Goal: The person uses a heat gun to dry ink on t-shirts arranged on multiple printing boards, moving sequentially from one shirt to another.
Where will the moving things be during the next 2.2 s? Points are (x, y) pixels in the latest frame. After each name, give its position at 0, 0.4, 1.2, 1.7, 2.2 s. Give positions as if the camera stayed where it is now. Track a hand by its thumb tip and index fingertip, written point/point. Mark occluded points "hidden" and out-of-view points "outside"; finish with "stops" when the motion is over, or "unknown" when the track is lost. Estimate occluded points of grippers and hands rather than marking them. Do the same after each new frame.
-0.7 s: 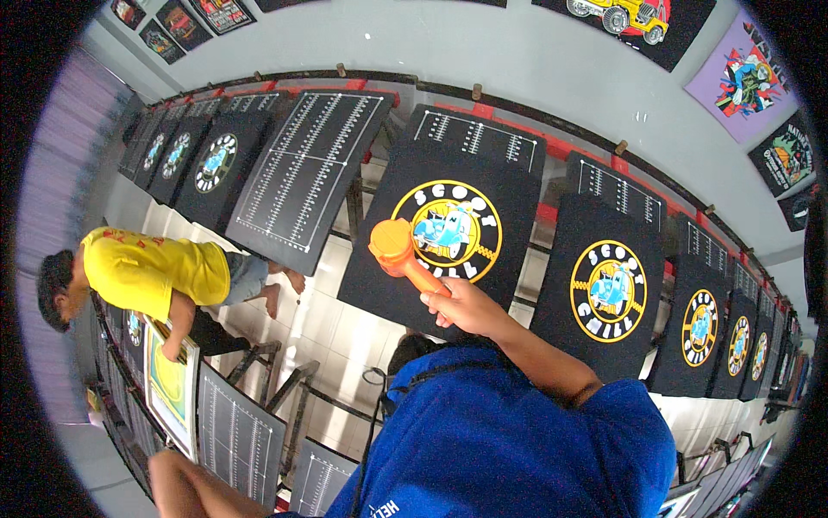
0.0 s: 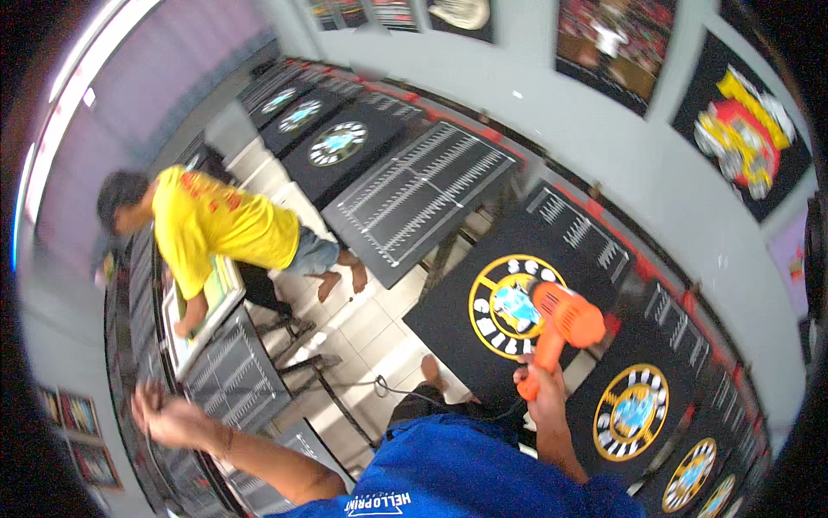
orange heat gun: (559, 326) (557, 287) (453, 231) (448, 237) (434, 254)
black power cord with white plug: (317, 385) (247, 389) (211, 422) (208, 407) (219, 399)
left hand: (145, 397)/(143, 388) (165, 407)/(161, 398) (190, 444)/(190, 416) (192, 428)/(205, 409) (193, 423)/(212, 408)
right hand: (533, 364)/(536, 345) (522, 329)/(531, 298) (432, 254)/(433, 245) (417, 259)/(423, 246) (404, 293)/(415, 271)

